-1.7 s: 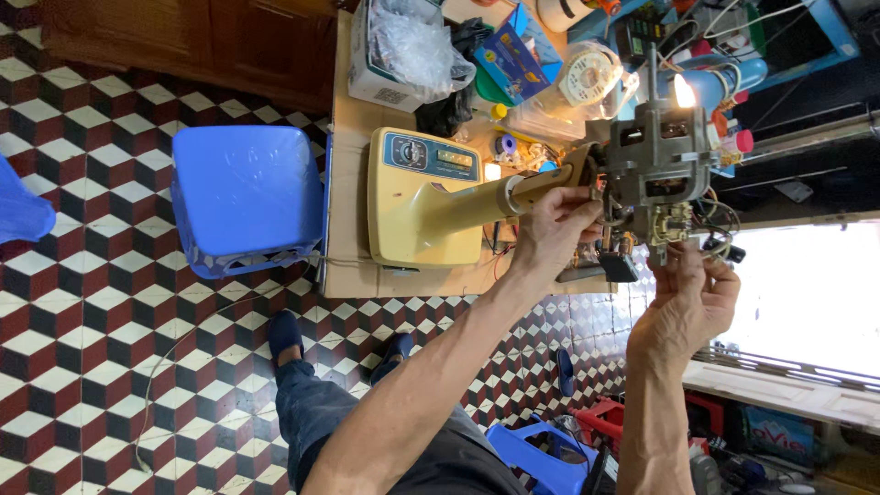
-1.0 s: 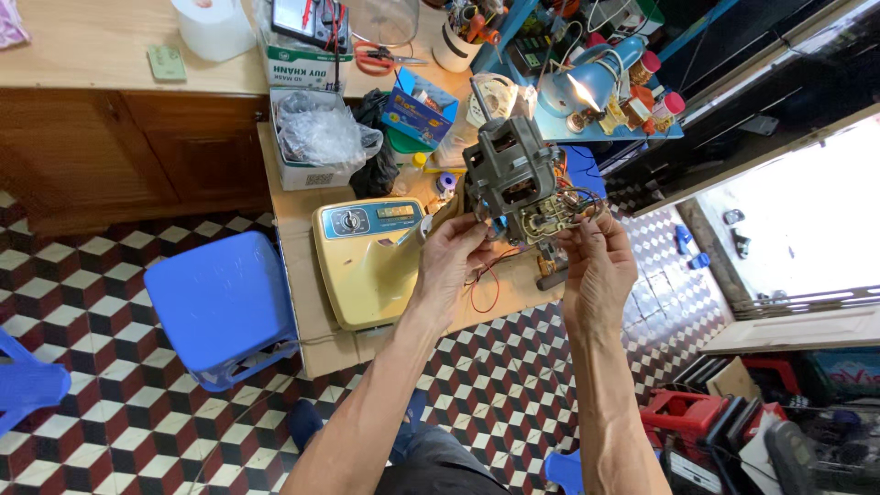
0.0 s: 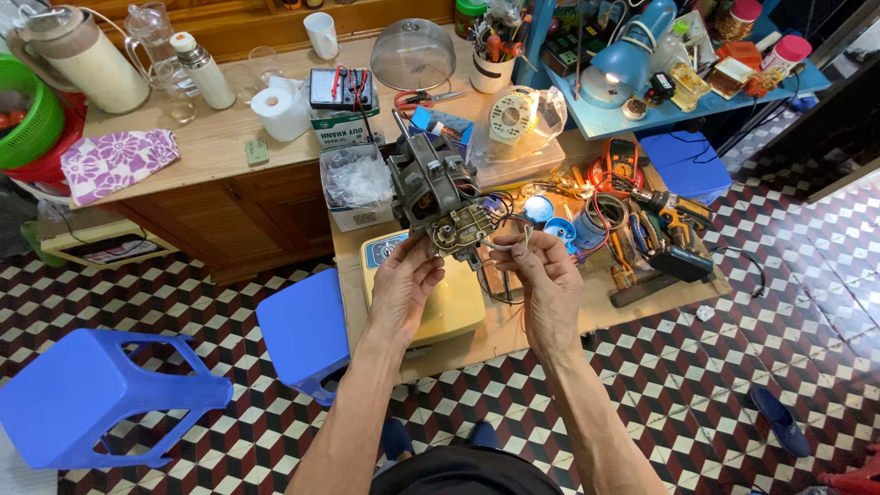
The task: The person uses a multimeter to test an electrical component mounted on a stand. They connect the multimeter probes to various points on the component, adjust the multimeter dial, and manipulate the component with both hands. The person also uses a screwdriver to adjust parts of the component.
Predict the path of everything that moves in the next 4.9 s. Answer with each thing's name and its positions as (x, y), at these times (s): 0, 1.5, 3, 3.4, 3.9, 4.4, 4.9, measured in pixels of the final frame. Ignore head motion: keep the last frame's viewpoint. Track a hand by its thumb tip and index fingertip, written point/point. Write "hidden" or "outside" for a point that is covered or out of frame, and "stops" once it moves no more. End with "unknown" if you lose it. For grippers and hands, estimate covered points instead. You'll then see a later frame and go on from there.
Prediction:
purple-handled screwdriver: hidden hidden hidden hidden (576, 277) (576, 287) (599, 314)
grey fan motor on a yellow stand: (437, 195) (410, 190) (429, 218) (482, 190) (401, 229) (418, 216) (474, 171)
left hand: (424, 246)/(425, 235) (418, 242)/(426, 233) (445, 290)/(454, 284) (427, 308)/(433, 288) (382, 335)/(385, 330) (396, 317)/(392, 312) (422, 286)/(420, 280)
right hand: (522, 248)/(518, 239) (511, 228)/(516, 232) (576, 342)/(569, 333) (601, 293)/(597, 292) (571, 267)/(574, 269) (588, 303)/(585, 308) (585, 338)/(573, 335)

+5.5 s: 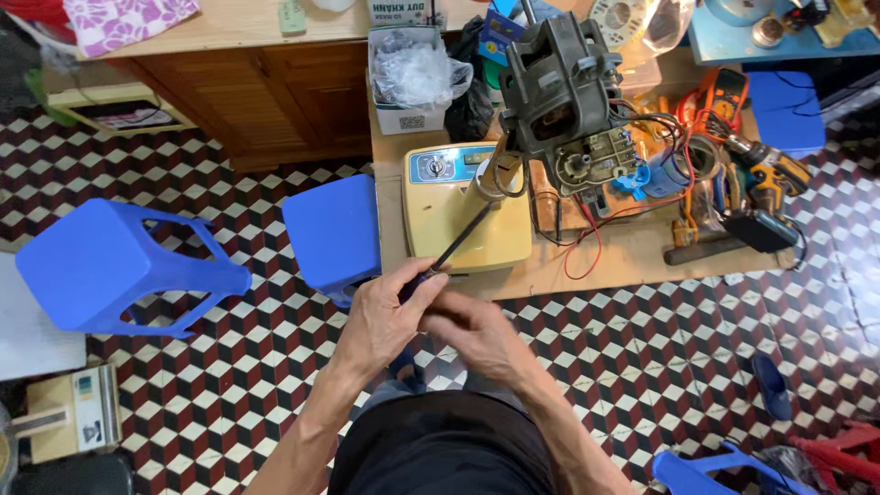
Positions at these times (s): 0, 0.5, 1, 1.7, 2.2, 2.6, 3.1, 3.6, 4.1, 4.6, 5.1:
purple-handled screwdriver: (443, 258) (461, 245) (435, 216) (455, 220) (455, 219) (453, 221) (449, 227) (453, 225) (452, 230) (450, 227) (458, 228)
grey fan motor on a yellow stand: (567, 103) (567, 103) (567, 103) (547, 148) (552, 154) (556, 156) (556, 158) (562, 159) (554, 158) (552, 150) (559, 149)
left hand: (438, 281)/(440, 265) (450, 269)/(451, 233) (410, 231)/(415, 206) (437, 236)/(449, 210) (437, 235)/(449, 206) (436, 234)/(440, 206) (431, 245)/(436, 220) (430, 235)/(429, 209) (429, 243)/(429, 218) stops
right hand: (437, 312)/(426, 307) (530, 223)/(509, 216) (534, 216)/(518, 203) (554, 238)/(544, 222) (547, 237)/(536, 229) (547, 238)/(535, 232) (538, 239)/(530, 231) (558, 250)/(547, 241) (568, 248)/(559, 238) (565, 243)/(561, 229) (573, 243)/(563, 233)

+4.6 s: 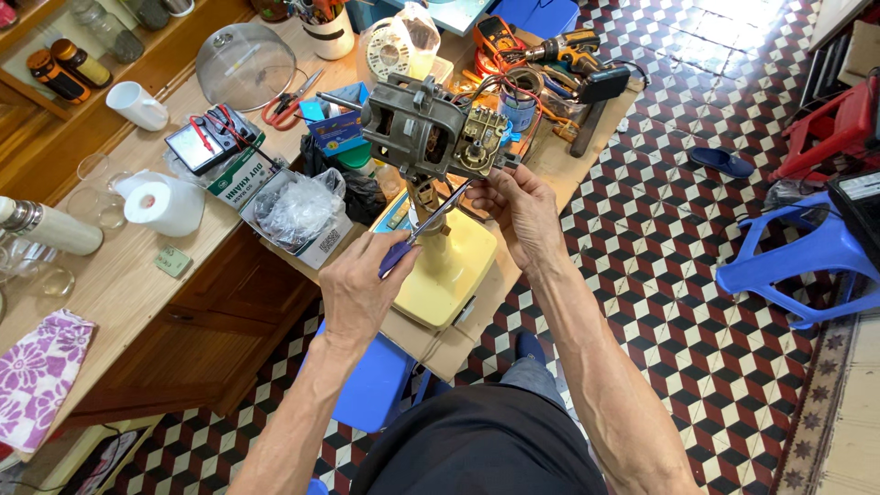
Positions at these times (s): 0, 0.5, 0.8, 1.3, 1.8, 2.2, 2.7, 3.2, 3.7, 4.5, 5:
purple-handled screwdriver: (421, 230) (426, 225) (426, 216) (431, 207) (424, 218) (411, 227) (405, 225) (401, 232) (401, 233) (400, 237) (394, 244)
grey fan motor on a yellow stand: (429, 129) (433, 123) (434, 124) (433, 126) (429, 125) (425, 130) (420, 133) (416, 136) (413, 137) (410, 142) (403, 143)
left hand: (415, 251)/(401, 236) (418, 251)/(405, 235) (409, 242)/(402, 225) (406, 237)/(407, 211) (412, 242)/(414, 238) (408, 241)/(399, 246) (400, 240)/(391, 246) (390, 242)/(387, 261) (381, 237)/(386, 268) (381, 241)/(382, 272) (376, 248)/(386, 278)
right hand: (496, 173)/(485, 168) (500, 167)/(488, 168) (499, 166)/(488, 169) (495, 170)/(483, 170) (495, 169)/(484, 172) (495, 172)/(482, 173) (493, 176)/(479, 179) (491, 179)/(477, 180) (490, 181)/(474, 181) (487, 184)/(474, 184) (482, 188)/(469, 187)

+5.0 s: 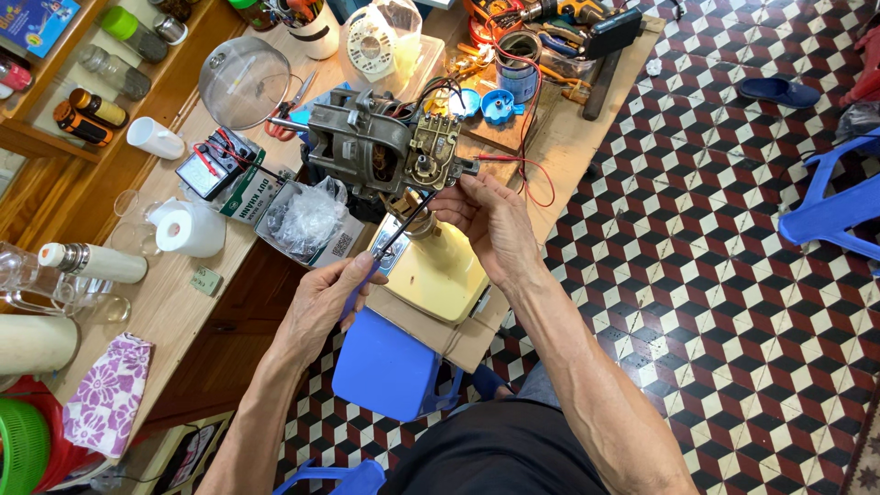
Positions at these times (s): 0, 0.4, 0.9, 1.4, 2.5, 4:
purple-handled screwdriver: (384, 249) (384, 251) (440, 274) hidden hidden hidden
left hand: (363, 257)/(382, 283) (369, 261)/(387, 283) (423, 294)/(442, 304) (461, 205)/(457, 185) (451, 198)/(448, 187) (453, 192)/(448, 180)
right hand: (466, 178)/(452, 179) (466, 180)/(454, 183) (445, 264)/(427, 260) (469, 220)/(469, 222) (455, 210)/(454, 200) (458, 202)/(469, 204)

